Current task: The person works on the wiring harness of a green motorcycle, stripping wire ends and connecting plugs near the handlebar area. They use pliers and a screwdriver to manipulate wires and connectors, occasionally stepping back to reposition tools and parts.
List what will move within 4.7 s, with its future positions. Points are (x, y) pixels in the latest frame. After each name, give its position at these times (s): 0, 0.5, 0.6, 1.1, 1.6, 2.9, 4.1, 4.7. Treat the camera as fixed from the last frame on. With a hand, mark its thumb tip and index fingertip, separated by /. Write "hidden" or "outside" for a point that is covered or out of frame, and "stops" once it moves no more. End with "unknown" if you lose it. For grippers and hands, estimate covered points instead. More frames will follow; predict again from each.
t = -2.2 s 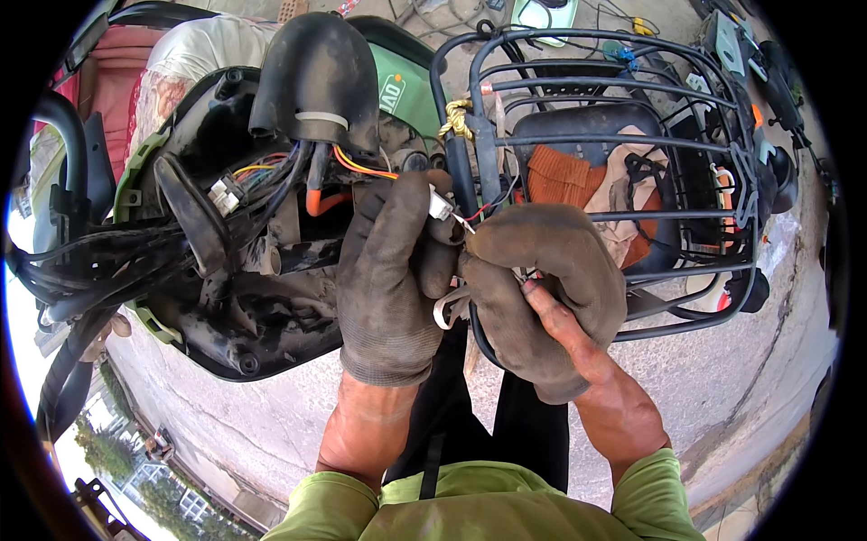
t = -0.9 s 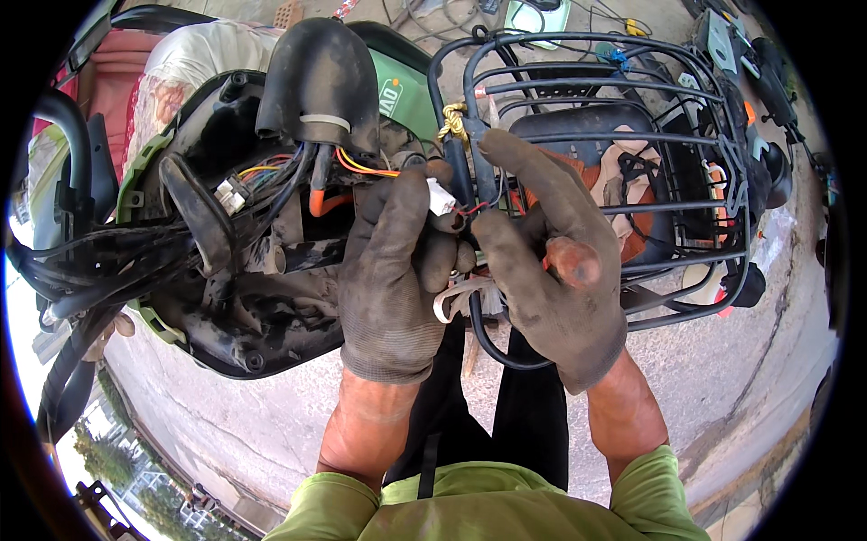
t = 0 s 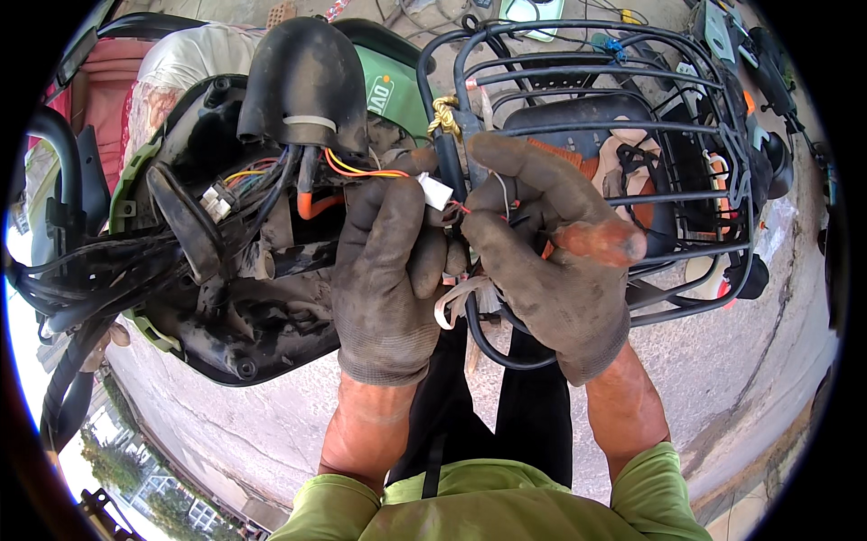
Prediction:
orange-handled screwdriver: (591, 241) (612, 237) (615, 234) (614, 224) (612, 223) (618, 215) (627, 251) (614, 233)
left hand: (393, 187)/(424, 163) (397, 191)/(422, 178) (405, 194)/(426, 180) (411, 198)/(418, 173) (405, 207)/(417, 170) (421, 201)/(414, 173) (413, 211)/(415, 176) (410, 199)/(413, 169)
right hand: (482, 226)/(479, 146) (484, 216)/(489, 147) (486, 217)/(491, 148) (483, 213)/(488, 146) (480, 212)/(485, 143) (480, 214)/(483, 147) (507, 210)/(510, 175) (489, 217)/(502, 188)

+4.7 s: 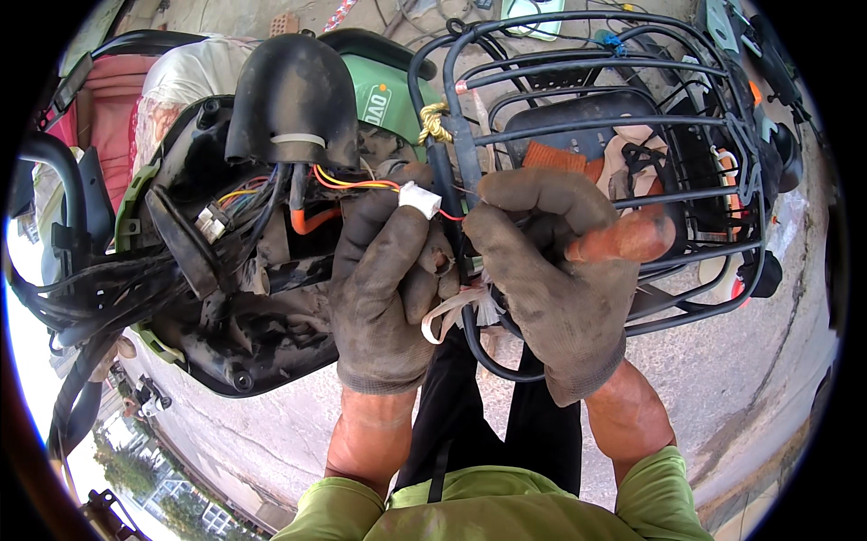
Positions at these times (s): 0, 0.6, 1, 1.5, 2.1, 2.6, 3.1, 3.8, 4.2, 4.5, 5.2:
orange-handled screwdriver: (614, 241) (588, 221) (567, 218) (536, 172) (478, 133) (470, 130) (467, 122) (471, 111) (479, 106) (487, 105) (819, 300)
left hand: (400, 212)/(405, 181) (398, 211)/(411, 176) (398, 212)/(409, 177) (402, 207)/(411, 181) (394, 212)/(404, 178) (376, 219)/(399, 177) (401, 212)/(406, 180) (403, 211)/(404, 182) (399, 213)/(408, 179) (399, 211)/(416, 176) (390, 207)/(414, 174)
right hand: (482, 228)/(494, 198) (483, 227)/(492, 208) (482, 224)/(488, 197) (498, 215)/(498, 211) (490, 219)/(500, 221) (484, 213)/(493, 221) (479, 208)/(494, 207) (465, 193)/(480, 188) (458, 188)/(472, 184) (459, 188)/(461, 191) (806, 309)/(757, 260)

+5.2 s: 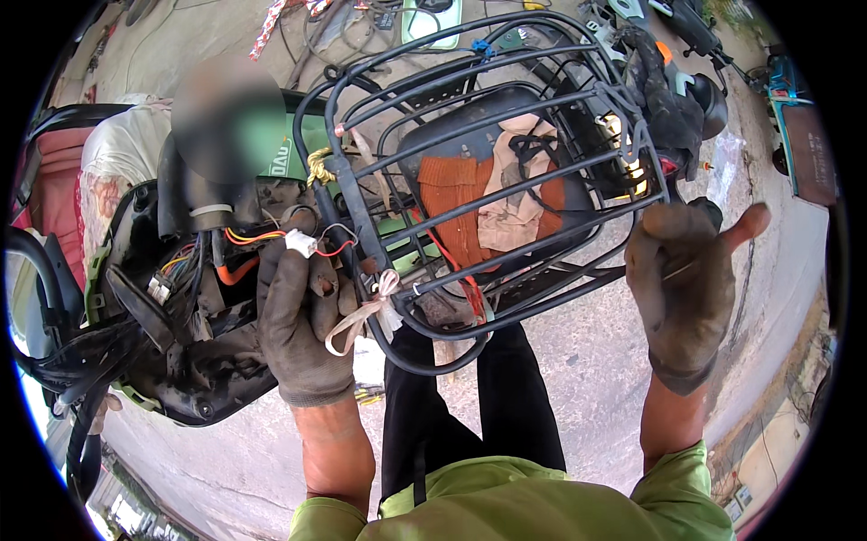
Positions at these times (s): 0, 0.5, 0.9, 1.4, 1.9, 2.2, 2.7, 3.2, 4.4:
orange-handled screwdriver: (737, 233) (696, 280) (667, 218) (648, 196) (641, 210) (566, 341) (460, 391) (422, 350) (470, 377)
white plug with orange and yellow wires: (301, 243) (298, 246) (296, 245) (301, 250) (291, 269) stops
left hand: (288, 250)/(305, 217) (298, 254)/(315, 237) (285, 259)/(314, 225) (291, 290)/(303, 242) (323, 370)/(309, 324) (359, 384)/(362, 347) (443, 396)/(440, 381) (400, 370)/(402, 360) (462, 396)/(459, 385)
right hand: (722, 246)/(650, 214) (673, 285)/(617, 270) (609, 271)/(558, 233) (628, 246)/(581, 220) (618, 264)/(577, 245) (551, 375)/(548, 373) (481, 401)/(472, 377) (548, 207)/(528, 160) (519, 158)/(521, 121)

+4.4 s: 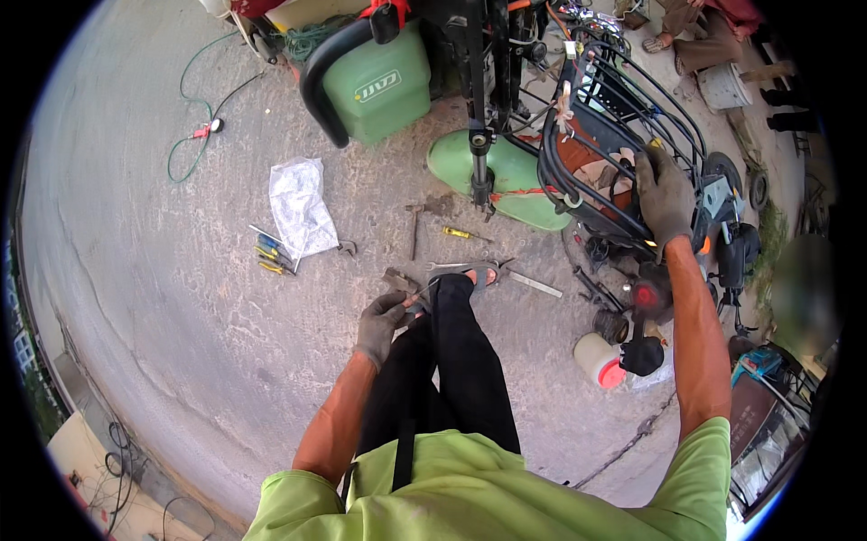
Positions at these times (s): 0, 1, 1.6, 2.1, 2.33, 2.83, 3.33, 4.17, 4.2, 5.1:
orange-handled screwdriver: (413, 299) (424, 279) (416, 265) stops
left hand: (402, 303)/(405, 294) (418, 288)/(414, 287) (396, 279)/(396, 277) (406, 201)/(406, 193) (421, 164)/(417, 151) (468, 35)/(469, 2) outside stops
right hand: (641, 156)/(648, 149) (659, 160)/(663, 154) (642, 158)/(646, 154) (634, 163)/(639, 152) (634, 167)/(636, 148) (638, 173)/(642, 147) (647, 155)/(643, 136) (515, 37)/(528, 38) (516, 36)/(527, 37) (570, 23)/(556, 23)

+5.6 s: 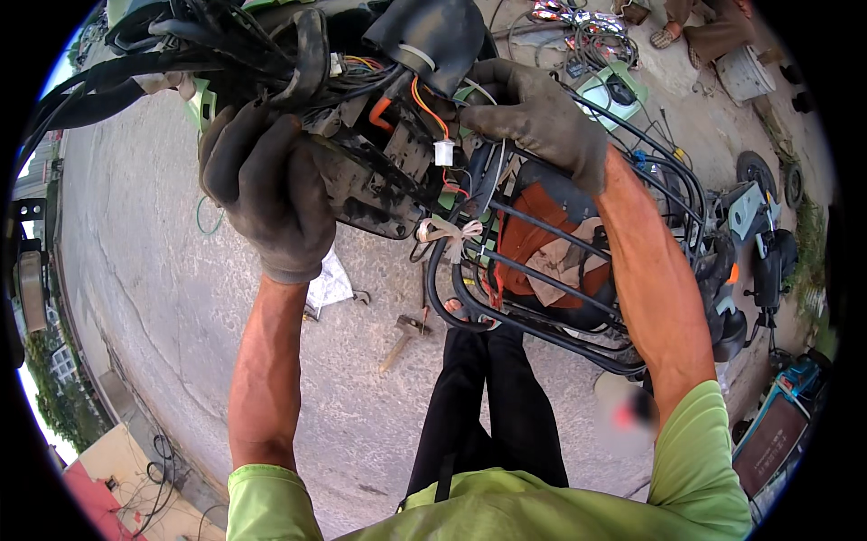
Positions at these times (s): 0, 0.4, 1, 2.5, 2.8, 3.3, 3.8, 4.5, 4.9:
black rubber wiring boot: (427, 37) (427, 36) (438, 41) (429, 30) (434, 32) (437, 29) (468, 27) (468, 37) (471, 37)
grey cable with yellow wire end: (503, 146) (516, 145) (532, 142) (530, 140) (535, 142) (531, 143) (504, 117) (504, 141) (497, 134)
left hand: (304, 151)/(297, 123) (303, 149)/(296, 123) (307, 141)/(295, 119) (308, 154)/(292, 129) (309, 151)/(296, 128) (380, 115)/(386, 37) (435, 24)/outside (461, 13)/outside (386, 67)/(396, 27)
right hand: (465, 118)/(464, 90) (474, 105)/(468, 77) (493, 98)/(478, 71) (490, 102)/(472, 83) (499, 105)/(478, 84) (496, 103)/(477, 84) (492, 98)/(475, 75) (486, 86)/(467, 70) (486, 81)/(471, 69)

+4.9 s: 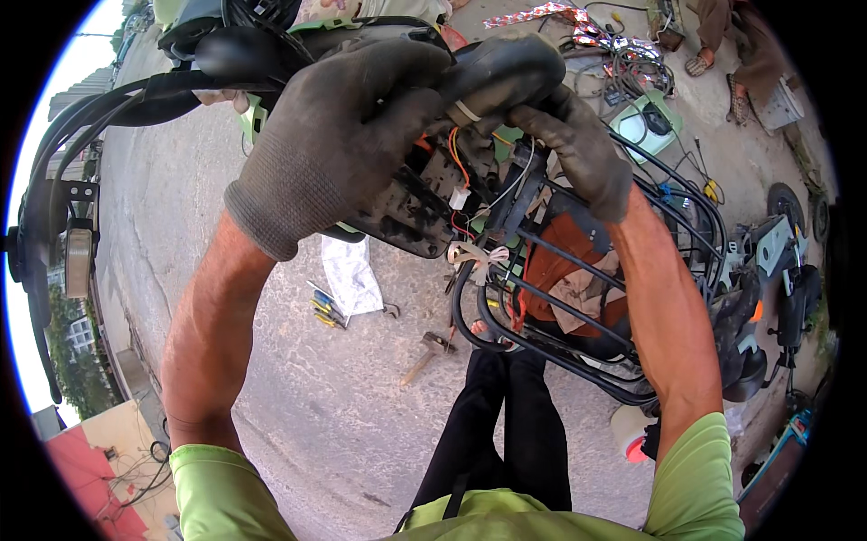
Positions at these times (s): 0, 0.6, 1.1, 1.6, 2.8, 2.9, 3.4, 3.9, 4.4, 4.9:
black rubber wiring boot: (501, 74) (491, 66) (486, 66) (458, 60) (483, 73) (486, 68) (481, 65) (481, 62) (479, 60) (482, 55)
grey cable with yellow wire end: (527, 165) (553, 166) (536, 166) (497, 152) (519, 156) (524, 160) (527, 162) (533, 157) (531, 154) (522, 151)
left hand: (423, 100)/(433, 61) (413, 125)/(416, 84) (423, 123)/(418, 66) (427, 122)/(426, 68) (344, 169)/(355, 97) (335, 230)/(343, 164) (437, 212)/(411, 159) (455, 164)/(424, 130) (451, 142)/(412, 116) (432, 141)/(406, 99)
right hand: (517, 113)/(506, 100) (530, 101)/(513, 96) (525, 96)/(511, 104) (515, 100)/(493, 89) (531, 131)/(513, 83) (537, 123)/(514, 83) (544, 112)/(512, 85) (547, 114)/(518, 87) (546, 113)/(515, 86) (546, 108)/(514, 77)

